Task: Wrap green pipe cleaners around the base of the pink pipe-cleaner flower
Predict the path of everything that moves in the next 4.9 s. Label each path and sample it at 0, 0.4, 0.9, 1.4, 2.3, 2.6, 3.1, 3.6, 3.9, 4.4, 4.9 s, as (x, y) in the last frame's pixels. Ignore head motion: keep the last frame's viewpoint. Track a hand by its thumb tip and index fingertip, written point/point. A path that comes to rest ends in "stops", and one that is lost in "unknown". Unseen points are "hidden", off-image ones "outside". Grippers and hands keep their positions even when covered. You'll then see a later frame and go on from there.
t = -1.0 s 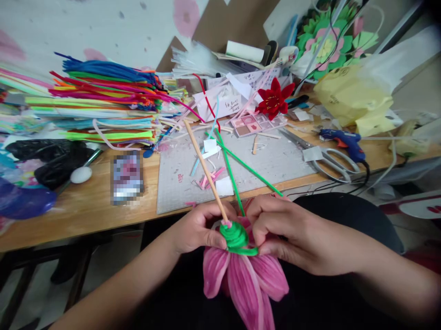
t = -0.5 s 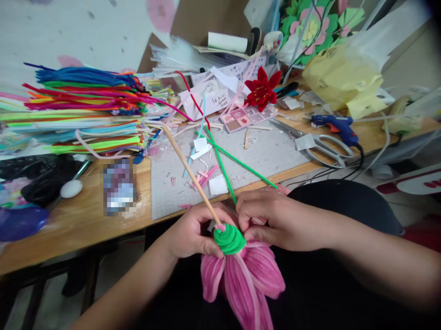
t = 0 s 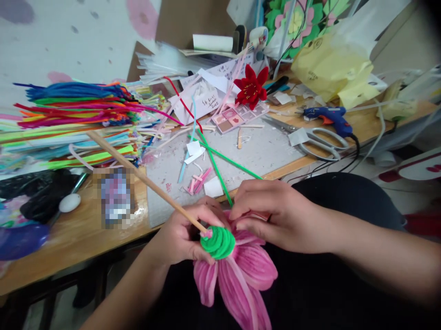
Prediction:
pink pipe-cleaner flower with green base and wooden stem: (226, 258) (233, 263) (229, 214) (242, 140) (239, 142) (238, 136) (238, 136) (238, 136) (242, 136) (231, 127) (230, 120)
blue hot glue gun: (331, 117) (331, 117) (331, 117) (331, 117) (331, 117) (331, 117) (331, 117) (331, 117) (331, 117) (326, 115) (356, 83)
left hand: (216, 268)/(224, 231) (223, 272)/(229, 235) (227, 217)/(216, 176) (241, 138)/(250, 121) (236, 136)/(233, 127) (218, 112)/(219, 138) (229, 135)/(224, 159) (230, 124)/(228, 115) (242, 131)/(244, 123) (230, 114)/(229, 117) (225, 98)/(219, 109)
right hand: (240, 226)/(237, 229) (229, 248)/(221, 236) (223, 192)/(219, 188) (241, 124)/(234, 122) (244, 137)/(237, 122) (252, 109)/(251, 111) (232, 141)/(229, 144) (324, 103)/(311, 107) (320, 130)/(312, 129) (332, 118)/(343, 124) (357, 82)/(353, 84)

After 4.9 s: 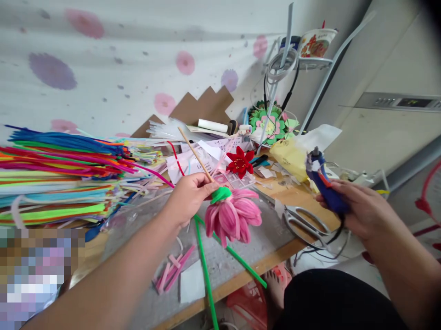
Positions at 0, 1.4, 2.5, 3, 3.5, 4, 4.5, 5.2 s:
pink pipe-cleaner flower with green base and wooden stem: (227, 206) (221, 210) (229, 219) (228, 217) (232, 222) (234, 236) (236, 243) (234, 238)
blue hot glue gun: (324, 183) (278, 205) (324, 193) stops
left hand: (224, 183)/(217, 189) (220, 186)/(218, 189) (227, 193)/(223, 198) (227, 193)/(226, 196) (230, 200)/(231, 202) (233, 209)/(232, 213) (234, 213)/(231, 217) (232, 209)/(232, 212)
right hand: (325, 185)/(322, 183) (267, 223)/(269, 217) (239, 205)/(230, 204) (249, 208)/(249, 214) (247, 209)/(242, 212) (241, 222)/(241, 218) (248, 215)/(245, 218) (244, 222)/(244, 226)

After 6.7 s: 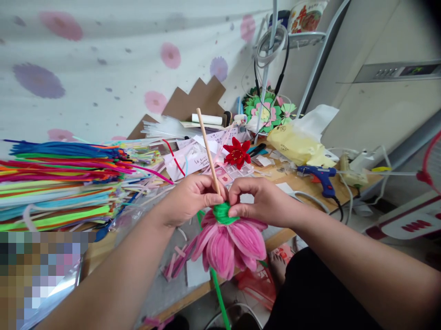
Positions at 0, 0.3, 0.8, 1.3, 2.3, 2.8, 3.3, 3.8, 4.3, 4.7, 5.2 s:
pink pipe-cleaner flower with green base and wooden stem: (225, 228) (225, 225) (225, 199) (222, 201) (222, 221) (217, 212) (220, 220) (217, 218) (214, 210) (217, 215) (216, 213)
blue hot glue gun: (321, 175) (321, 175) (323, 174) (323, 173) (299, 204) (299, 220) (293, 248) (315, 193) (304, 177) stops
left hand: (228, 200)/(225, 201) (224, 198)/(224, 197) (215, 180)/(215, 180) (215, 180)/(215, 181) (217, 202)/(223, 204) (210, 189)/(214, 190) (214, 196)/(219, 196) (208, 193)/(213, 192) (210, 184)/(211, 183) (215, 186)/(216, 186) (213, 186)/(215, 186)
right hand: (226, 215)/(236, 210) (236, 209)/(237, 205) (315, 176)/(324, 181) (327, 175)/(333, 180) (286, 229)/(281, 223) (284, 237)/(313, 249) (282, 252)/(288, 252) (299, 206)/(304, 201) (305, 165)/(324, 177) (252, 215)/(222, 209) (263, 204)/(240, 204)

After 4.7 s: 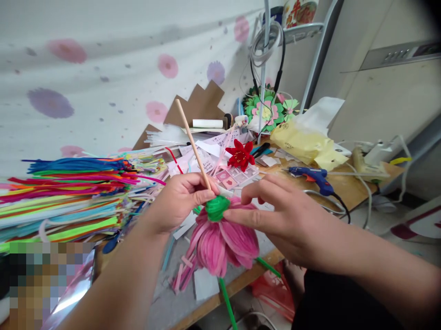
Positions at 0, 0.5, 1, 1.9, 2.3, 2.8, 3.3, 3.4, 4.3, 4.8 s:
pink pipe-cleaner flower with green base and wooden stem: (220, 225) (219, 223) (228, 231) (189, 262) (194, 258) (197, 258) (197, 259) (196, 260) (186, 270) (194, 261)
small flat wooden stick: hidden hidden hidden (204, 233) (199, 246) (202, 246) (203, 246) (202, 247) (201, 250) (203, 245)
left hand: (217, 193)/(218, 193) (214, 193)/(216, 193) (221, 202)/(224, 203) (189, 230)/(190, 229) (192, 225)/(193, 223) (194, 225)/(194, 225) (194, 227)/(195, 225) (194, 227)/(195, 225) (189, 232)/(192, 231) (192, 228)/(194, 227)
right hand: (257, 223)/(224, 218) (268, 211)/(243, 212) (261, 186)/(251, 182) (218, 223)/(216, 228) (217, 237)/(208, 248) (214, 238)/(211, 247) (214, 238)/(213, 246) (214, 237)/(212, 246) (212, 239)/(211, 247) (212, 234)/(207, 243)

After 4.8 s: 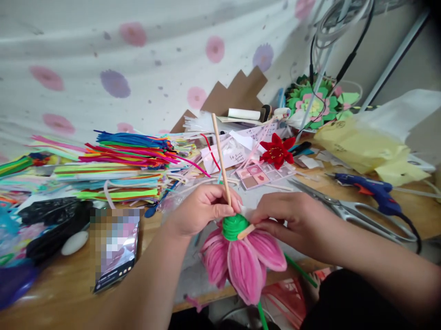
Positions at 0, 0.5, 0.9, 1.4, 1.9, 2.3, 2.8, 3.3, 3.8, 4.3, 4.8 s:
pink pipe-cleaner flower with green base and wooden stem: (238, 244) (239, 245) (238, 244) (237, 243) (235, 241) (238, 240) (239, 238) (240, 237) (239, 227) (239, 220) (239, 221)
small flat wooden stick: (246, 232) (247, 232) (249, 230) (254, 217) (236, 233) (253, 225) (247, 225) (249, 224) (248, 218) stops
left hand: (237, 213)/(238, 212) (237, 214)/(235, 213) (238, 211)/(235, 211) (240, 211)/(238, 212) (239, 208)/(238, 210) (237, 207)/(237, 209) (238, 204)/(236, 206) (239, 202)/(237, 203) (242, 203)/(240, 202) (245, 221)/(244, 201) (240, 216)/(244, 205)
right hand: (256, 223)/(251, 231) (259, 224)/(252, 230) (261, 222)/(256, 228) (272, 210)/(266, 215) (256, 232)/(245, 235) (269, 217)/(261, 221) (263, 219)/(258, 223) (268, 218)/(258, 223) (260, 214)/(253, 218) (259, 211)/(254, 214) (259, 210)/(255, 214)

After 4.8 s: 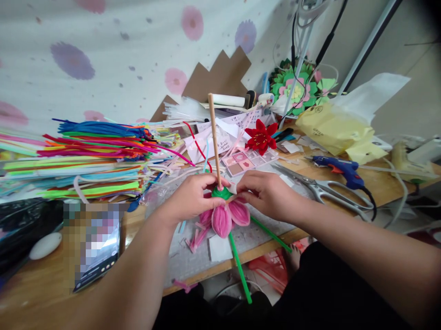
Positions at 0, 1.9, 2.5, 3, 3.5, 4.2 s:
pink pipe-cleaner flower with green base and wooden stem: (223, 205) hidden (236, 212) (232, 201) (240, 203) (242, 203)
right hand: (242, 193)/(238, 197) (259, 149)/(248, 150) (244, 180)/(242, 178) (248, 170)/(236, 161) (230, 173)/(236, 175) (231, 176)/(238, 179)

